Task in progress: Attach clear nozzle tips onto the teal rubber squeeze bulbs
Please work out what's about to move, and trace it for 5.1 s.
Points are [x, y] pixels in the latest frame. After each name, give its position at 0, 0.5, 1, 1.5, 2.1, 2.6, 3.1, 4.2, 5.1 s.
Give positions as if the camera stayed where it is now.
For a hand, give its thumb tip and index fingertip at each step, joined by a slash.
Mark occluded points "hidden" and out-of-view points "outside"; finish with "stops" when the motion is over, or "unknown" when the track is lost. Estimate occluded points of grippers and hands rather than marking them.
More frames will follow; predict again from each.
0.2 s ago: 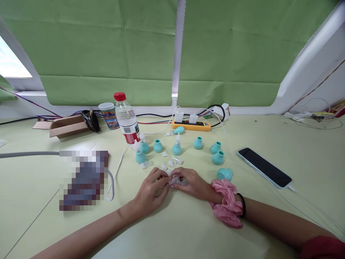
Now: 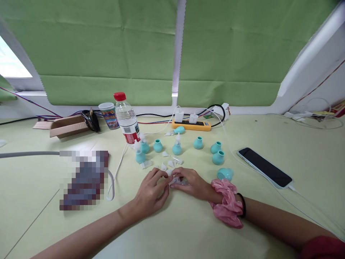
teal rubber squeeze bulb: [198, 143] [198, 143] [198, 143] [198, 143] [198, 143] [198, 143] [198, 143] [197, 142] [180, 184]
teal rubber squeeze bulb: [216, 147] [216, 147] [216, 147] [216, 147] [216, 147] [216, 147] [216, 147] [212, 142] [209, 142]
teal rubber squeeze bulb: [218, 158] [218, 158] [218, 158] [218, 158] [218, 158] [218, 158] [218, 158] [222, 151] [223, 152]
teal rubber squeeze bulb: [225, 174] [225, 174] [225, 174] [225, 174] [225, 174] [225, 174] [225, 174] [225, 160] [226, 161]
clear plastic nozzle tube: [175, 181] [176, 180] [177, 178] [173, 181] [171, 182] [170, 183] [169, 182] [167, 178] [165, 181]
left hand: [166, 187]/[175, 181] [167, 189]/[176, 182] [169, 188]/[177, 176] [173, 186]/[176, 175] [173, 188]/[174, 180] [174, 190]/[174, 181] [171, 187]/[172, 182] [169, 183]/[170, 174] [167, 185]/[168, 177]
right hand: [172, 187]/[171, 177] [172, 187]/[171, 176] [174, 185]/[174, 174] [175, 186]/[176, 180] [176, 185]/[176, 183] [176, 184]/[176, 187] [178, 179]/[174, 176] [196, 146]/[193, 140] [176, 185]/[170, 176]

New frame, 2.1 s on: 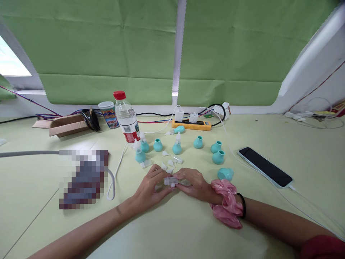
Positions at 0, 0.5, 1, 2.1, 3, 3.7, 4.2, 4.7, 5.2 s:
teal rubber squeeze bulb: [198, 142] [198, 142] [198, 142] [197, 142] [180, 184] [184, 183] [184, 185] [186, 192] [193, 218]
teal rubber squeeze bulb: [216, 147] [216, 147] [216, 147] [212, 142] [209, 141] stops
teal rubber squeeze bulb: [218, 158] [218, 158] [218, 158] [222, 150] stops
teal rubber squeeze bulb: [225, 173] [225, 173] [225, 173] [225, 159] stops
clear plastic nozzle tube: [171, 181] [170, 182] [169, 182] [167, 178] [165, 181] [171, 182] [171, 188] [176, 200] [186, 232]
left hand: [173, 187]/[174, 179] [174, 190]/[174, 181] [171, 186]/[172, 181] [169, 182]/[170, 173] [167, 184]/[168, 176] [172, 186]/[174, 179] [172, 194]/[178, 185] [175, 205]/[184, 195] [167, 182]/[175, 169]
right hand: [176, 184]/[176, 182] [176, 184]/[176, 187] [178, 178]/[174, 175] [196, 145]/[193, 140] [176, 185]/[170, 176] [179, 181]/[177, 180] [181, 193]/[176, 189] [183, 211]/[179, 204] [194, 239]/[193, 227]

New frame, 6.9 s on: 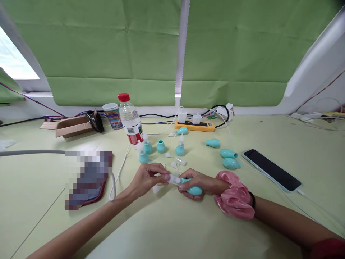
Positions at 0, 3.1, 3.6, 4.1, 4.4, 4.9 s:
teal rubber squeeze bulb: [192, 188] [197, 149] stops
clear plastic nozzle tube: [176, 180] [199, 142] stops
clear plastic nozzle tube: [150, 165] [150, 165] [158, 169] [173, 186] stops
translucent white nozzle tip: [168, 177] [201, 137] stops
right hand: [180, 189]/[184, 192] [157, 171]/[157, 163] [163, 171]/[159, 170] [180, 190]/[179, 191] [179, 190]/[180, 191] [179, 188]/[175, 189]

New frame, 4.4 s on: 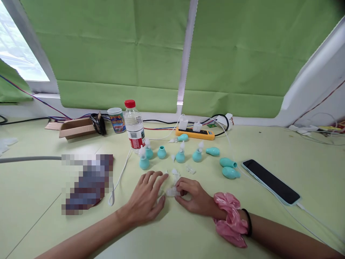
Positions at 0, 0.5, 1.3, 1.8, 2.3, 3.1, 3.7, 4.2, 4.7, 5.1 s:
left hand: [164, 195]/[170, 178] [160, 174]/[167, 172] [171, 187]/[172, 187] [171, 186]/[170, 184] [171, 188]/[172, 184] [171, 188]/[173, 184] [170, 187]/[172, 185] [170, 188]/[173, 185] [171, 191]/[176, 189] [172, 189]/[174, 189]
right hand: [180, 197]/[180, 198] [179, 195]/[175, 196] [178, 193]/[175, 190] stops

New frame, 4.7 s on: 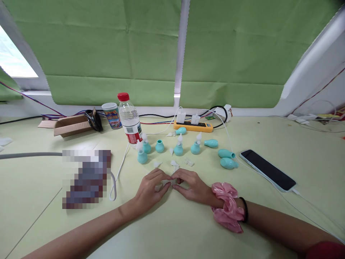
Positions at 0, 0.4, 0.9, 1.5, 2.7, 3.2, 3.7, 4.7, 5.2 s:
teal rubber squeeze bulb: [160, 147] [160, 147] [160, 147] [160, 147] [160, 147] [160, 147] [160, 147] [160, 150] [177, 182]
clear plastic nozzle tube: [173, 181] [173, 181] [172, 182] [172, 182] [171, 182] [169, 182] [168, 183] [160, 169] [165, 175]
left hand: [169, 183]/[173, 181] [169, 182]/[171, 181] [169, 182]/[171, 184] [168, 182]/[171, 185] [168, 182]/[168, 182] [168, 183]/[169, 184] [169, 185]/[171, 181] [160, 175]/[159, 173] [164, 179]/[170, 174]
right hand: [174, 186]/[171, 182] [174, 185]/[171, 181] [175, 185]/[171, 183] [175, 185]/[171, 183] [175, 185]/[170, 185] [174, 186]/[168, 181] [175, 186]/[170, 181] [159, 157]/[158, 145] [176, 189]/[173, 175]

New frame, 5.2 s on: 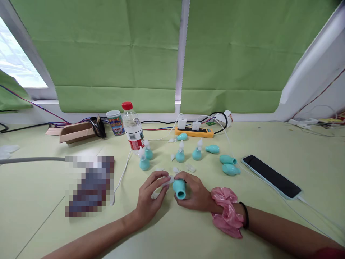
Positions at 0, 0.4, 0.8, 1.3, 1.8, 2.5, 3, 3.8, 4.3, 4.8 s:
teal rubber squeeze bulb: [180, 189] [182, 184] [182, 182] [181, 184] [182, 187] [180, 192] [171, 195] [169, 204] [158, 189] [159, 191]
clear plastic nozzle tube: [168, 181] [165, 181] [169, 182] [169, 186] [173, 189] [169, 182] [168, 180] [179, 197] [167, 180] [169, 182]
translucent white nozzle tip: [175, 170] [175, 170] [175, 170] [175, 170] [175, 170] [175, 170] [175, 170] [176, 169] [176, 169] [177, 177]
left hand: [166, 186]/[172, 181] [166, 184]/[167, 178] [170, 185]/[171, 185] [167, 190]/[171, 188] [169, 199]/[174, 193] [172, 187]/[173, 184] [170, 183]/[174, 174] [175, 207]/[179, 193] [169, 187]/[167, 177] [169, 188]/[170, 183]
right hand: [179, 196]/[175, 181] [181, 190]/[178, 184] [180, 185]/[179, 178] [179, 188]/[177, 182] [181, 199]/[179, 192] [180, 212]/[172, 193] [215, 148]/[214, 138] [174, 169]/[175, 170] [177, 171]/[170, 168] [181, 181]/[174, 176]

